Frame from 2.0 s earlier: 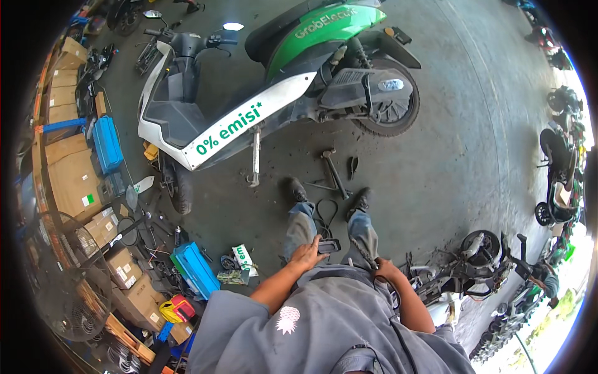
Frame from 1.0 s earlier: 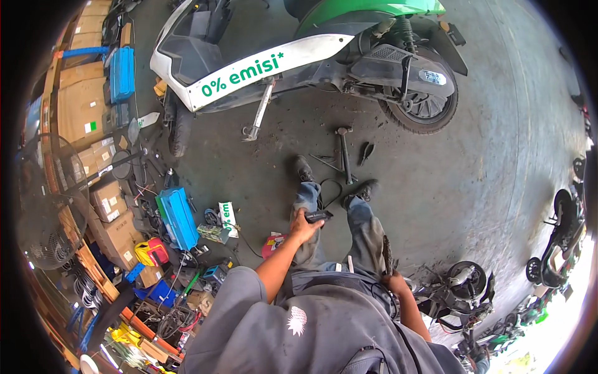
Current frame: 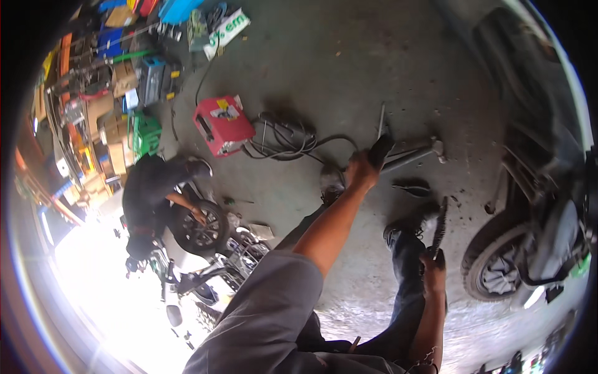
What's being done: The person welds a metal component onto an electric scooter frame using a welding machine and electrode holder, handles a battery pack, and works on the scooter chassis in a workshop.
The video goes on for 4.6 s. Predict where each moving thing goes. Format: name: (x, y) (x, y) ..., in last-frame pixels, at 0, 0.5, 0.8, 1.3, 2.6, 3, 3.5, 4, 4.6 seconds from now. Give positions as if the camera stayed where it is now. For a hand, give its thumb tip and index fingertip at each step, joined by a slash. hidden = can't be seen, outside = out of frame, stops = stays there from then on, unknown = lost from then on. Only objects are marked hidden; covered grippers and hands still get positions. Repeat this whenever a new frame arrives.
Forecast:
small black phone-like device: (379, 151) (356, 82) (317, 14) (197, 145) (206, 131) stops
metal locking pliers: (439, 229) (437, 152) (424, 164) (423, 204) (357, 110) stops
black welding ground cable: (299, 150) (299, 150) (299, 150) (299, 150) (307, 150) (306, 151) (306, 150) (313, 149) (307, 148)
left hand: (382, 161)/(370, 153) (366, 89)/(350, 86) (324, 28)/(308, 25) (202, 144)/(194, 138) (299, 154)/(294, 142) (302, 148)/(291, 139) (304, 147)/(295, 140) (307, 149)/(309, 142) (307, 150)/(306, 141)
right hand: (423, 258)/(426, 254) (434, 192)/(453, 174) (426, 195)/(442, 176) (435, 228)/(445, 213) (363, 151)/(362, 137) (365, 169)/(365, 159) (362, 169)/(360, 161) (367, 170)/(367, 162) (311, 132)/(321, 131)

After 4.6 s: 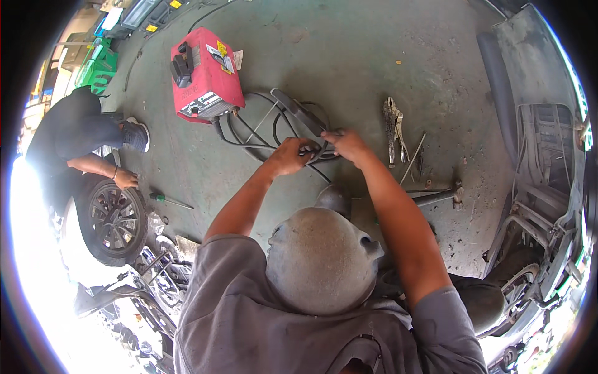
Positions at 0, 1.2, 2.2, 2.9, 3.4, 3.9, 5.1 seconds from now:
metal locking pliers: (394, 130) (394, 130) (394, 130) (377, 116) (496, 144) (552, 240) (555, 233)
black welding ground cable: (316, 152) (425, 138) (547, 185) hidden (563, 191) (543, 199) (537, 200)
black electrode holder with rod: (301, 113) (346, 68) hidden (340, 73) stops
left hand: (312, 155)/(311, 143) (344, 75)/(330, 68) unknown
right hand: (327, 133)/(333, 138) (525, 179)/(517, 161) (532, 173)/(525, 162) (370, 132)/(374, 127) (473, 148)/(478, 144) (531, 245)/(534, 234) (535, 243)/(541, 226)

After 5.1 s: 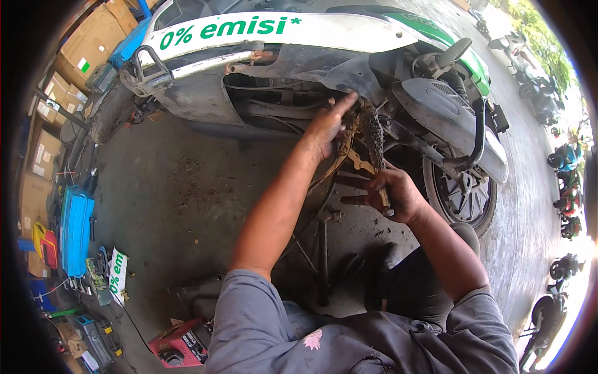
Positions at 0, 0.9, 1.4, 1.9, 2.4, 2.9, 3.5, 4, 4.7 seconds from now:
metal locking pliers: (368, 145) (372, 141) (367, 135) (362, 135) (362, 136) (360, 133) (353, 130) (345, 136) (349, 132)
black welding ground cable: (325, 164) (327, 99) (337, 97) (337, 96) (336, 95) (337, 98) (343, 125) stops
left hand: (352, 97)/(352, 102) (336, 101)/(334, 94) (349, 95)/(343, 93) (347, 98)/(342, 93) (347, 97)/(342, 93) (349, 96)/(338, 90) (364, 132)/(362, 141) (347, 141)/(347, 152) (346, 156)/(347, 161)
right hand: (374, 184)/(360, 159) (380, 181)/(371, 160) (366, 167)/(357, 157) (362, 163)/(351, 159) (362, 164)/(352, 160) (357, 159)/(354, 142) (344, 154)/(357, 150) (319, 174)/(317, 175) (324, 184)/(337, 194)

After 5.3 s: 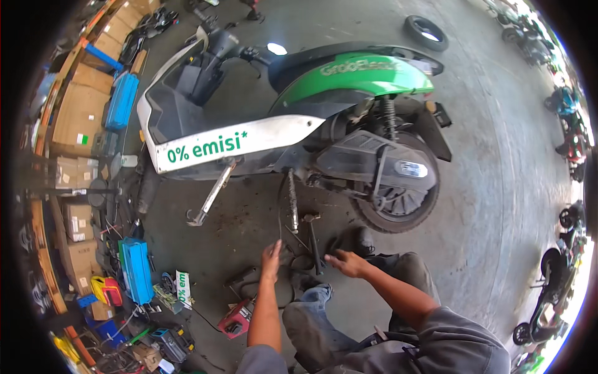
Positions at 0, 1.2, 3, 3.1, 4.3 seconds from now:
black scooter seat: (313, 56) (313, 56) (326, 77) (327, 80) (310, 52)
left hand: (280, 245)/(280, 245) (477, 112)/(475, 114) (406, 61)/(425, 77) (411, 60)/(431, 74) (352, 18)/(373, 26)
right hand: (325, 260)/(335, 255) (533, 128)/(528, 127) (284, 49)/(285, 51) (266, 64)/(264, 66) (294, 36)/(294, 37)

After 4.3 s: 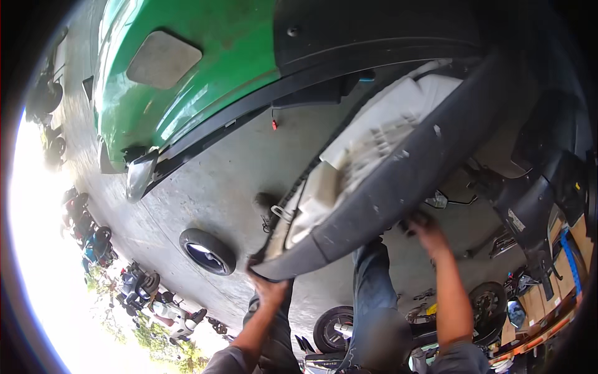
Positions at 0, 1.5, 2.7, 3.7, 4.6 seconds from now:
black scooter seat: (383, 178) (425, 189) stops
black battery pack with blue handle: (360, 80) (360, 80) (360, 80) (319, 125) (326, 238)
black ribbed battery retaining cover: (308, 95) (252, 100) (256, 133) (247, 151) (267, 142)
left hand: (292, 273)/(252, 258) (177, 155)/(193, 121) (262, 174)/(185, 172) (232, 152)/(184, 123) (243, 165)/(218, 117)
right hand: (412, 224)/(408, 223) (269, 93)/(350, 82) (295, 141)/(302, 125) (288, 169)/(310, 153) (299, 262)/(307, 265)

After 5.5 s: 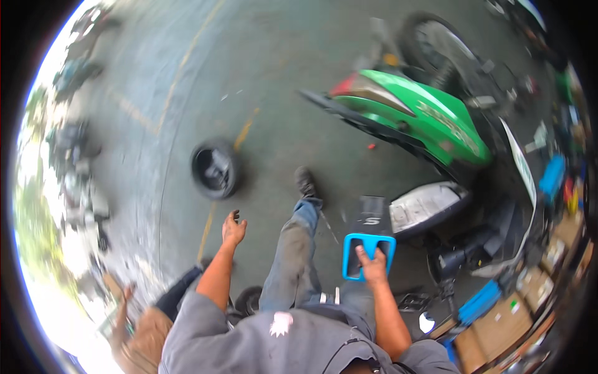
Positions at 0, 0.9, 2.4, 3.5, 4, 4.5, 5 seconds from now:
black battery pack with blue handle: (370, 238) (196, 176) (207, 173) (202, 179) stops
left hand: (247, 222)/(238, 212) (225, 221)/(232, 218) (200, 204)/(208, 199) outside outside outside outside
right hand: (358, 247)/(360, 252) (199, 190)/(212, 189) (200, 136)/(206, 142) (162, 125)/(165, 129) (301, 36)/(303, 44) (281, 61)/(280, 65) (490, 4)/(489, 13)

